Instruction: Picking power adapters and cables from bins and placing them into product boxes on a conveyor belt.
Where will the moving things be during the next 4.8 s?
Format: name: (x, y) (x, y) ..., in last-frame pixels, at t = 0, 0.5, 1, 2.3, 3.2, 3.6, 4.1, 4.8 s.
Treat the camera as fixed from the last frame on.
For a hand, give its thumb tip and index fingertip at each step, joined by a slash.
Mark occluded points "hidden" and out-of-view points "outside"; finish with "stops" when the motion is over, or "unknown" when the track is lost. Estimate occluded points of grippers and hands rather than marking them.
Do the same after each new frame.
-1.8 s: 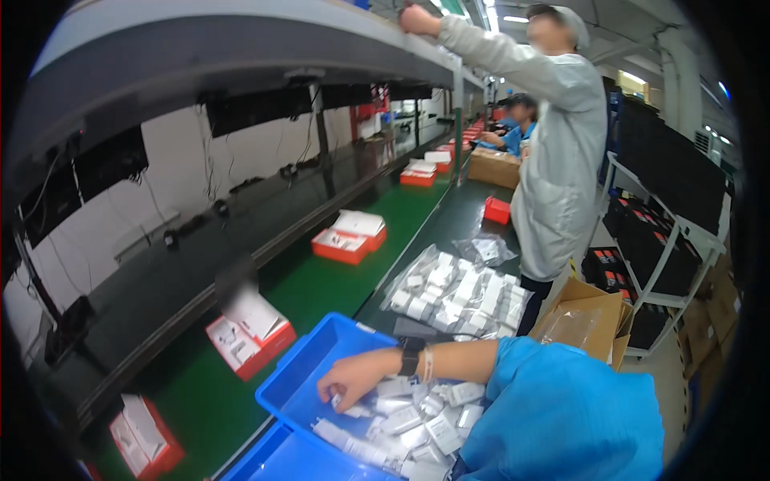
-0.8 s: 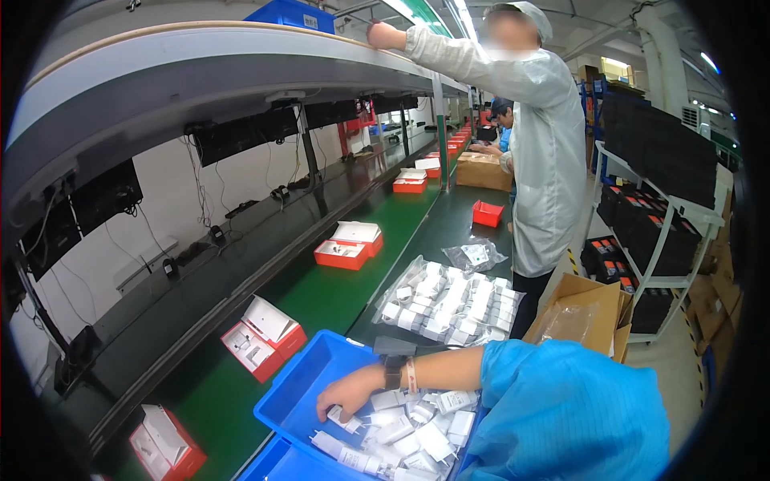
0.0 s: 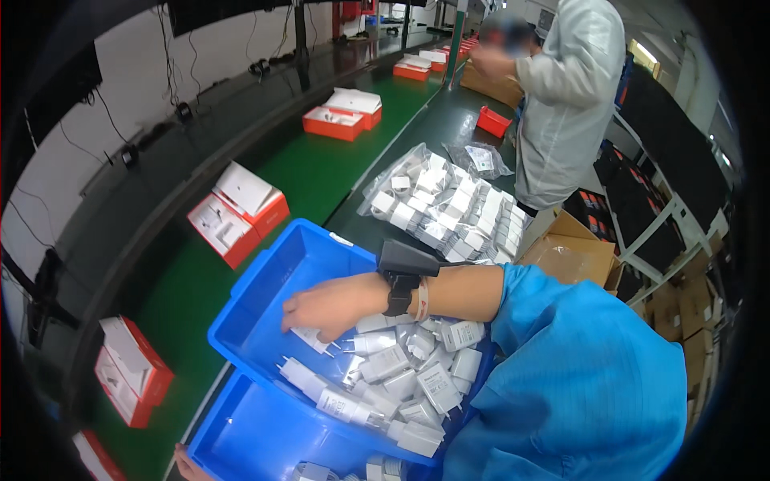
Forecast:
white power adapter: (313, 338) (315, 343) (322, 300) (144, 299) (170, 264) (186, 246) stops
coiled white cable: hidden hidden (315, 474) (315, 474) (326, 470) (222, 396) (192, 272) (203, 258)
left hand: (182, 449)/(192, 446) (180, 450)/(191, 445) (183, 432)/(193, 430) (184, 432)/(204, 438) (174, 430)/(191, 436) (182, 429)/(201, 437) stops
right hand: (326, 338)/(291, 331) (326, 333)/(295, 326) (331, 317)/(296, 302) (139, 308)/(129, 304) (339, 467)/(302, 478) (219, 408)/(193, 403) (181, 283)/(173, 284) (205, 275)/(185, 271)

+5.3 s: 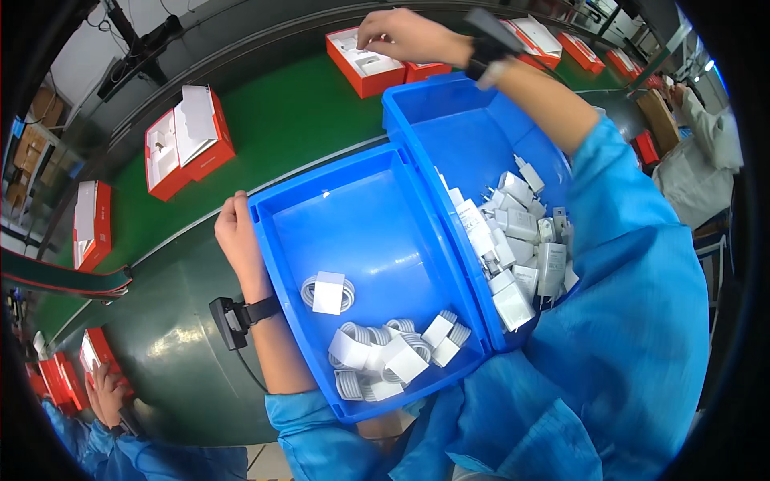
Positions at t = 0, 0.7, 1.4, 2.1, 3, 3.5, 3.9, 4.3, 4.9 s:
white power adapter: hidden (472, 153) (462, 155) (221, 31) (240, 83) (274, 70) stops
coiled white cable: (327, 292) (327, 292) (327, 292) (327, 292) (327, 292) (339, 308) (278, 83) (297, 88) (313, 85)
left hand: (241, 190)/(251, 214) (237, 190)/(249, 214) (243, 190)/(251, 208) (252, 183)/(263, 197) (252, 180)/(262, 197) (247, 188)/(258, 205) (246, 187)/(260, 206) (248, 185)/(260, 202) (237, 189)/(247, 214)
right hand: (379, 55)/(370, 51) (487, 177)/(475, 155) (474, 166)/(452, 139) (209, 37)/(180, 25) (235, 88)/(234, 80) (342, 300)/(334, 291) (278, 92)/(266, 76) (304, 102)/(292, 90) (479, 239)/(457, 195)

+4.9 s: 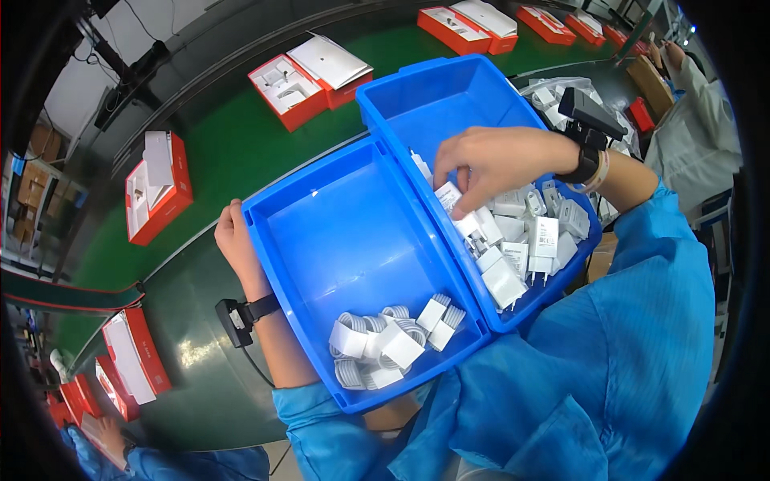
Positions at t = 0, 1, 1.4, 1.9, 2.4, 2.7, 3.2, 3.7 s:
white power adapter: (454, 203) (204, 156) (140, 150) (170, 145) (182, 141) (184, 139) (189, 137) (195, 133)
coiled white cable: (349, 337) (349, 337) (349, 337) (349, 337) (349, 337) (349, 337) (353, 343) (375, 338)
left hand: (234, 202)/(247, 224) (244, 192)/(259, 199) (248, 191)/(263, 200) (249, 192)/(265, 205) (250, 194)/(266, 209) (243, 198)/(257, 208) stops

